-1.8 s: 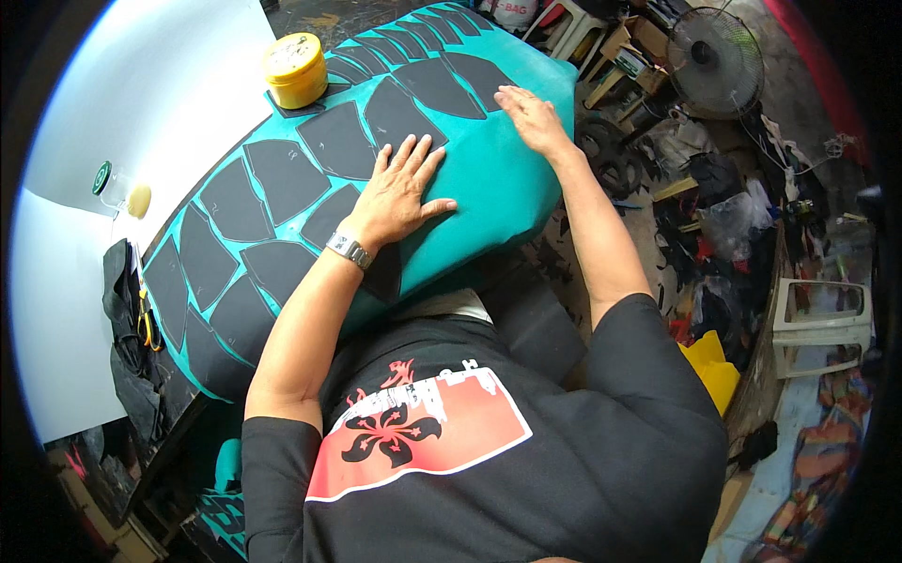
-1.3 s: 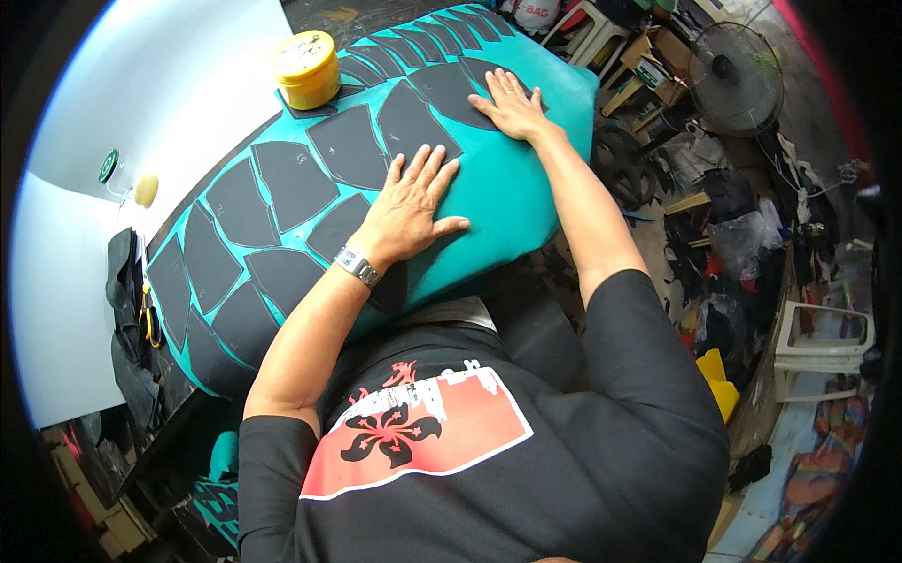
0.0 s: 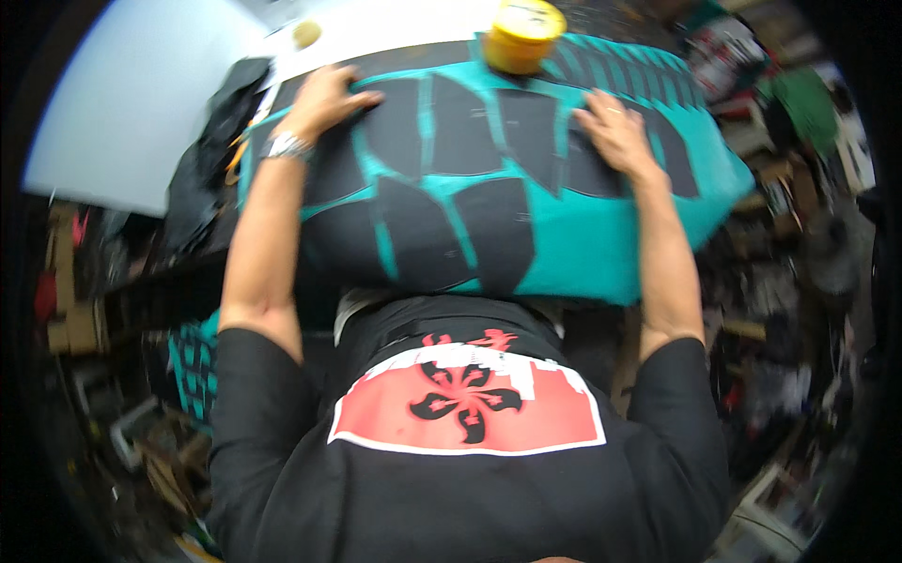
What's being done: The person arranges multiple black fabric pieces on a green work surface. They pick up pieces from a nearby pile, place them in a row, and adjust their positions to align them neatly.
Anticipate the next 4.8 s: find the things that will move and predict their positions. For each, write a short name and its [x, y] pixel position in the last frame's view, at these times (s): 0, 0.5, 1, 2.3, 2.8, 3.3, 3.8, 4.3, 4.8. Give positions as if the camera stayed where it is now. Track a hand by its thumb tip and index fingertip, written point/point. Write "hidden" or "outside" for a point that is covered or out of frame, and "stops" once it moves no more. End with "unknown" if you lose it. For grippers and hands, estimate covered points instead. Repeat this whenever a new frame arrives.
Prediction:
yellow plastic tub: [523, 37] [523, 37] [472, 43] [322, 81] stops
large green sheet: [493, 172] [493, 172] [493, 172] [461, 196] [464, 198] [453, 206] [473, 212] stops
left hand: [377, 100]/[355, 78] [353, 96]/[326, 95] [322, 112]/[302, 115] [270, 132]/[260, 132] [244, 136]/[235, 135] [243, 150]/[233, 146] [499, 315]/[503, 302] [491, 327]/[497, 312] [419, 332]/[429, 306]
right hand: [579, 117]/[589, 95] [576, 140]/[585, 100] [439, 55]/outside [575, 325]/[578, 280] [543, 267]/[537, 231] [535, 315]/[527, 295] [542, 327]/[523, 323] [561, 320]/[546, 320] [501, 285]/[502, 297]

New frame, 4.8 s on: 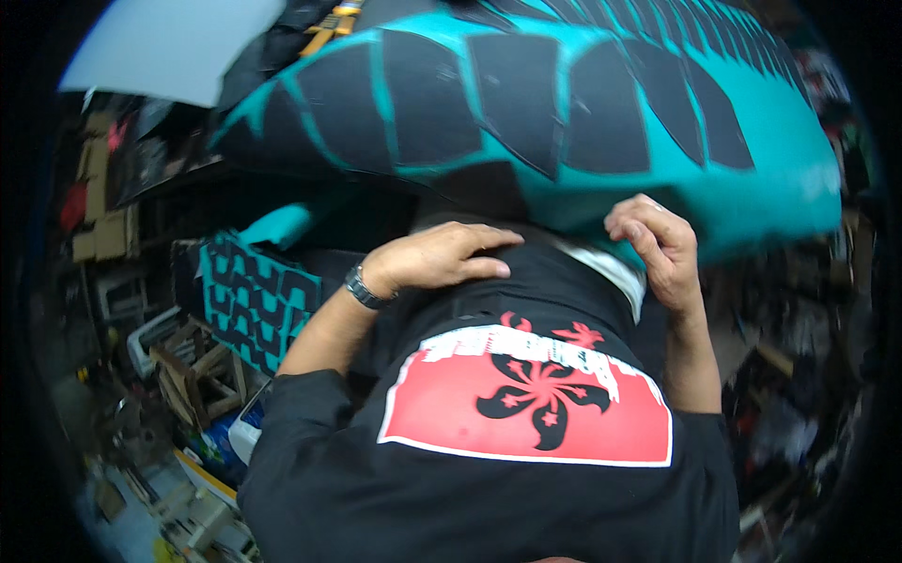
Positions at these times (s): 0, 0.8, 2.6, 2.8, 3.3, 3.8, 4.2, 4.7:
black fabric piece: hidden [227, 96] [723, 104] [726, 102] [733, 103] [795, 122] [748, 103] [732, 100]
left hand: [504, 263]/[517, 236] [230, 140]/[210, 132] [683, 94]/[691, 75] [688, 100]/[698, 72] [703, 133]/[711, 92] [699, 129]/[702, 79] [698, 128]/[707, 93] [699, 125]/[703, 81]
right hand: [626, 227]/[618, 241] [254, 98]/[238, 104] [735, 81]/[734, 78] [732, 82]/[738, 76] [735, 105]/[748, 66] [814, 137]/[823, 139] [767, 107]/[763, 101] [746, 97]/[742, 95]

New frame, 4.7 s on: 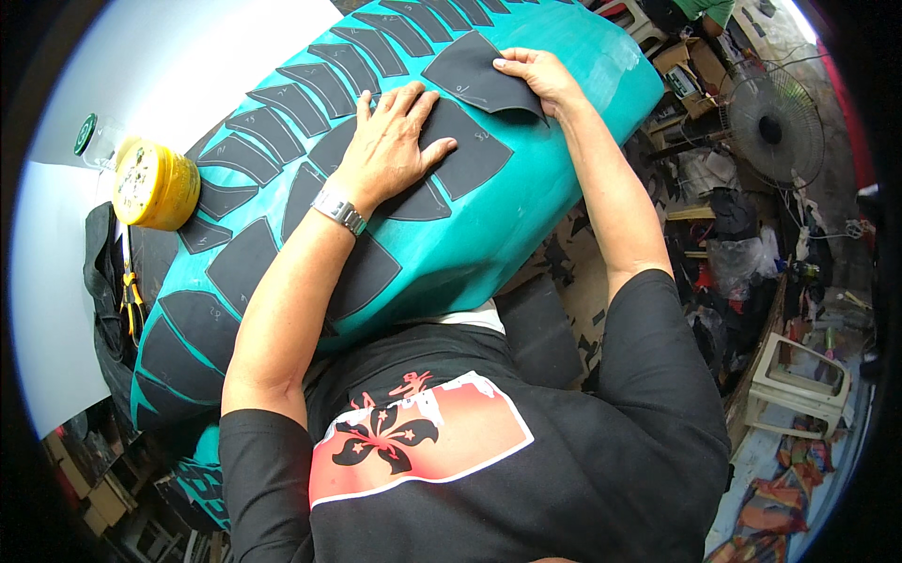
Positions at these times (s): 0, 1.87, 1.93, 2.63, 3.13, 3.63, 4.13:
black fabric piece: [479, 76] [477, 83] [477, 83] [473, 78] [476, 82] [495, 95] [495, 95]
left hand: [451, 140]/[433, 91] [462, 146]/[441, 92] [465, 144]/[444, 91] [463, 136]/[444, 86] [462, 140]/[466, 100] [481, 159]/[482, 114] [487, 216]/[486, 161]
right hand: [492, 62]/[488, 62] [489, 69]/[489, 63] [487, 69]/[488, 63] [480, 79]/[486, 55] [490, 111]/[515, 45] [477, 79]/[502, 24] [423, 14]/outside

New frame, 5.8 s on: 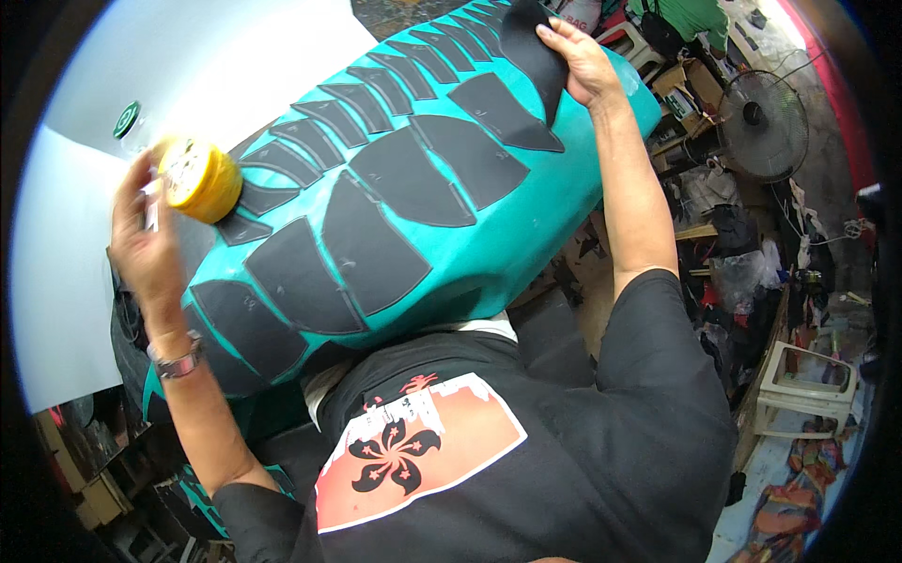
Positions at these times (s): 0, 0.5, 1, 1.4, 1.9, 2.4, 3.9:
black fabric piece: [533, 51] [536, 96] [536, 99] [538, 99] [552, 62] [538, 89] [526, 91]
left hand: [172, 189]/[156, 165] [511, 135]/[504, 98] [515, 125]/[504, 87] [517, 124]/[504, 89] [520, 74]/[509, 74] [502, 66]/[501, 51] [485, 69]/[479, 45]
right hand: [538, 27]/[526, 19] [526, 63]/[522, 70] [529, 63]/[520, 69] [527, 74]/[523, 66] [636, 76]/[592, 50] [557, 90]/[562, 70] [541, 90]/[550, 74]

